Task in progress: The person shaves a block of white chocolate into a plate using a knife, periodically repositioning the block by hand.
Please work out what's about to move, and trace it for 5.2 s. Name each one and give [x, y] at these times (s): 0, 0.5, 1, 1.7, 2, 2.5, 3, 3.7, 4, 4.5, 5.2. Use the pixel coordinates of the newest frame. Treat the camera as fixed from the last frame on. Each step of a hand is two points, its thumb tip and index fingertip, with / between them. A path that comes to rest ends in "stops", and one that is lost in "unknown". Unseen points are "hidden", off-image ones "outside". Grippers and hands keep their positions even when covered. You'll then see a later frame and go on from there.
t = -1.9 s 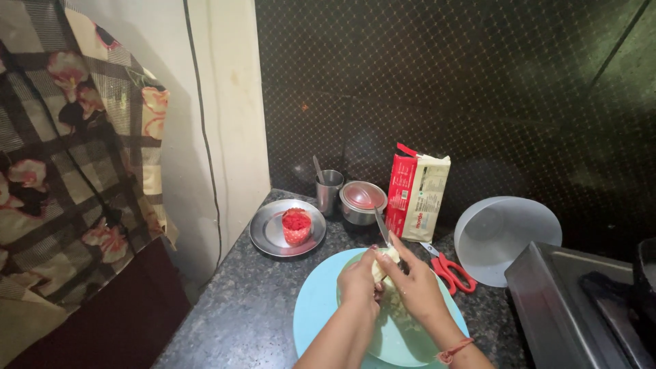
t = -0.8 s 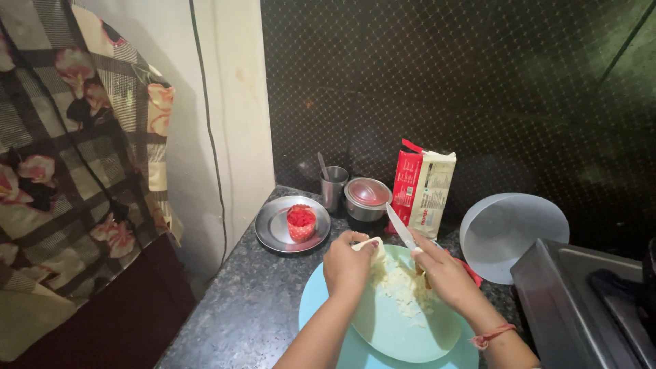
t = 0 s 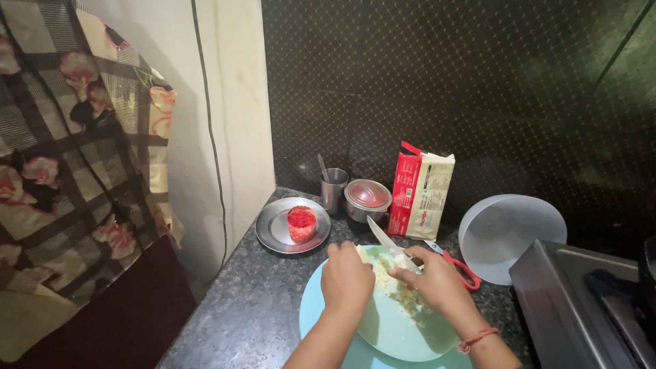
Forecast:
knife with teal handle: [397, 252] [402, 256] [411, 249] [400, 249] [403, 246] [405, 244] [402, 246] [397, 252] [396, 251] [403, 249] [416, 256]
large white chocolate block: [362, 254] [356, 266] [349, 280] stops
small white chocolate chunk: [401, 261] [398, 261] [404, 264] [401, 262] [400, 262] [398, 261] [401, 260] [398, 261] [397, 262] [376, 260] [383, 260]
left hand: [367, 266]/[351, 253] [357, 269]/[351, 264] [409, 246]/[397, 247] [389, 254]/[399, 265] [390, 253]/[401, 261] [395, 255]/[403, 267] [391, 258]/[399, 272] [389, 258]/[399, 271] [385, 258]/[398, 271] [368, 250]/[380, 267] [375, 248]/[383, 269]
right hand: [391, 273]/[404, 258] [387, 271]/[406, 258] [408, 267]/[417, 250] [398, 261]/[408, 239] [401, 257]/[412, 235] [411, 254]/[413, 236] [396, 263]/[405, 234] [398, 261]/[399, 239] [397, 264]/[399, 237] [406, 258]/[408, 244] [408, 273]/[417, 262]

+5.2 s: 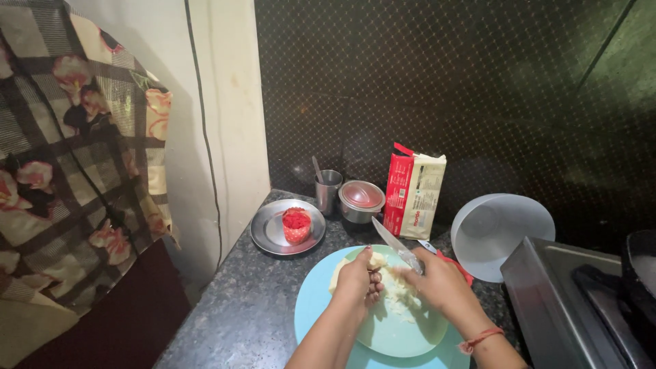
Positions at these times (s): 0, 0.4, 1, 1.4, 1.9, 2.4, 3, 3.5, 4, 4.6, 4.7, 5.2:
knife with teal handle: [408, 256] [392, 251] [393, 249] [393, 248] [386, 244] [385, 246] [391, 252] [402, 263] stops
small white chocolate chunk: [376, 260] [386, 264] [393, 262] hidden hidden hidden hidden hidden hidden hidden hidden hidden
left hand: [368, 249]/[376, 269] [378, 254]/[387, 272] [385, 257]/[394, 271] [390, 256]/[398, 268] [386, 251]/[394, 267] [379, 250]/[393, 263] [363, 244]/[367, 252] [374, 252]/[371, 254] [363, 254]/[365, 247] [369, 260]/[369, 253] [372, 260]/[371, 255] [414, 299]/[395, 302]
right hand: [400, 272]/[409, 262] [404, 266]/[393, 243] [394, 261]/[394, 236] [396, 259]/[396, 232] [395, 256]/[391, 240] [393, 253]/[387, 240] [400, 272]/[396, 235] [416, 278]/[401, 252] [415, 255]/[407, 255] [414, 263]/[407, 251] [411, 262]/[402, 254] [417, 254]/[403, 247]

